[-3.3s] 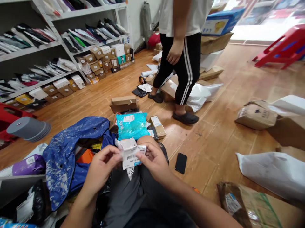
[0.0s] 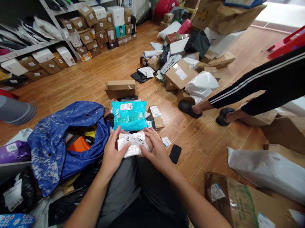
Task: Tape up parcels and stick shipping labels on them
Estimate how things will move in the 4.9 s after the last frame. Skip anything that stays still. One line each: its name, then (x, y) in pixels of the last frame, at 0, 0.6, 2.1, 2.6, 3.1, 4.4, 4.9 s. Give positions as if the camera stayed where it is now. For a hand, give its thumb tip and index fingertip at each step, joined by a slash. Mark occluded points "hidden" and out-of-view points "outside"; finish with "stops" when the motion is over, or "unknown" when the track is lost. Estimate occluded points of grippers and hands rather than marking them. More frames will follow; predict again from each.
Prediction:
small white plastic parcel: (133, 143) (135, 146) (140, 146) (136, 148) (134, 150) (125, 149) (125, 149)
orange and blue tape dispenser: hidden hidden hidden (199, 172) (170, 183) (141, 172) (143, 177)
left hand: (129, 142)/(121, 127) (137, 147)/(129, 132) (138, 176)/(136, 149) (133, 149)/(130, 136) (135, 151)/(133, 150) (111, 168)/(121, 166) (112, 165)/(121, 171)

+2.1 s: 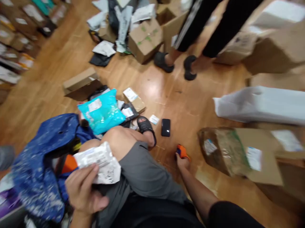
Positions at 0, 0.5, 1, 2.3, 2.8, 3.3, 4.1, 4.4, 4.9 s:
small white plastic parcel: (99, 164) (96, 167) (94, 172) (52, 203) stops
orange and blue tape dispenser: hidden (184, 143) (130, 198) (118, 185) (123, 188) (128, 192) (131, 193) (124, 192) (121, 197)
left hand: (105, 201)/(97, 169) (97, 167)/(85, 157) (97, 170)/(97, 169) (56, 223)/(75, 207) (62, 212)/(75, 215) outside/(81, 220) (84, 216)/(86, 216) (80, 209)/(85, 216) (82, 212)/(91, 206)

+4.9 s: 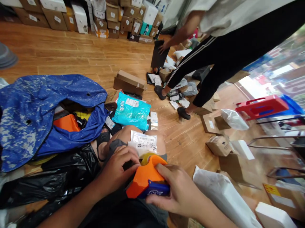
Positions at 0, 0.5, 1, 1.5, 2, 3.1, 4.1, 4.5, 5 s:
small white plastic parcel: (143, 143) (143, 143) (143, 143) (143, 143) (143, 143) (143, 143) (133, 141) stops
orange and blue tape dispenser: (149, 179) (144, 171) (155, 165) (155, 157) (155, 155) (148, 158) (149, 160) (151, 159) (154, 159)
left hand: (141, 166)/(140, 167) (134, 155)/(134, 157) (124, 147)/(124, 151) (129, 142)/(127, 145) (134, 142)/(128, 140) (120, 136)/(112, 126) (126, 146)/(126, 141) (131, 142)/(131, 141) (130, 136)/(130, 139)
right hand: (143, 202)/(155, 182) (141, 187)/(155, 175) (151, 173)/(164, 168) (148, 158)/(164, 161) (150, 158)/(165, 162) (145, 161)/(149, 163) (146, 161)/(150, 165) (149, 159)/(151, 162) (157, 165)/(158, 166)

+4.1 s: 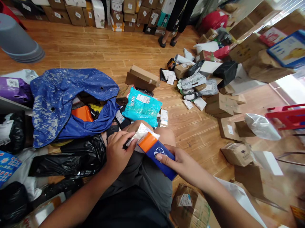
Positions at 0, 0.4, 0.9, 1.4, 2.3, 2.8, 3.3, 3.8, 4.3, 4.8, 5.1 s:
small white plastic parcel: (142, 134) (142, 134) (142, 135) (137, 134) (137, 133) (137, 129) (140, 132) stops
orange and blue tape dispenser: (156, 154) (159, 153) (162, 154) (185, 162) (185, 159) (193, 158) (193, 156) (158, 153) (154, 156) (153, 157) (161, 163)
left hand: (135, 138)/(135, 134) (140, 135)/(140, 135) (139, 130)/(139, 133) (136, 126)/(133, 128) (142, 148)/(149, 134) (142, 137)/(150, 129) (146, 119)/(147, 117) (135, 127)/(136, 122) (131, 131)/(137, 127) unknown
right hand: (154, 154)/(157, 159) (157, 153)/(159, 157) (165, 159)/(165, 161) (184, 165)/(182, 167) (187, 158)/(179, 162) (199, 153)/(186, 161) (208, 152)/(181, 159) (162, 150)/(155, 156) (154, 156)/(150, 157) (152, 158)/(152, 161) (159, 164)/(161, 167)

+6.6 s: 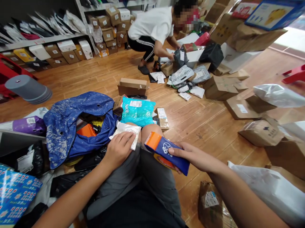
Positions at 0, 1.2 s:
orange and blue tape dispenser: (166, 153) (141, 150)
left hand: (132, 145)/(137, 135) (130, 131)/(127, 138)
right hand: (166, 149)/(166, 157) (139, 151)/(143, 153)

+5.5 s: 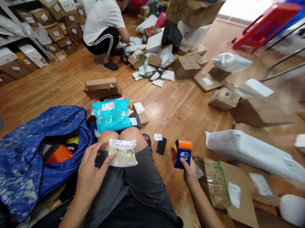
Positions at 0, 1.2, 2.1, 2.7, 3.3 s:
small white plastic parcel: (123, 153) (119, 158) (119, 158) (119, 158) (125, 155)
orange and blue tape dispenser: hidden (132, 216) (152, 175) (166, 165) (166, 160)
left hand: (112, 155)/(106, 143) (112, 208)/(119, 189) (90, 154)/(93, 153) (105, 149)/(105, 150) (113, 148)/(110, 148)

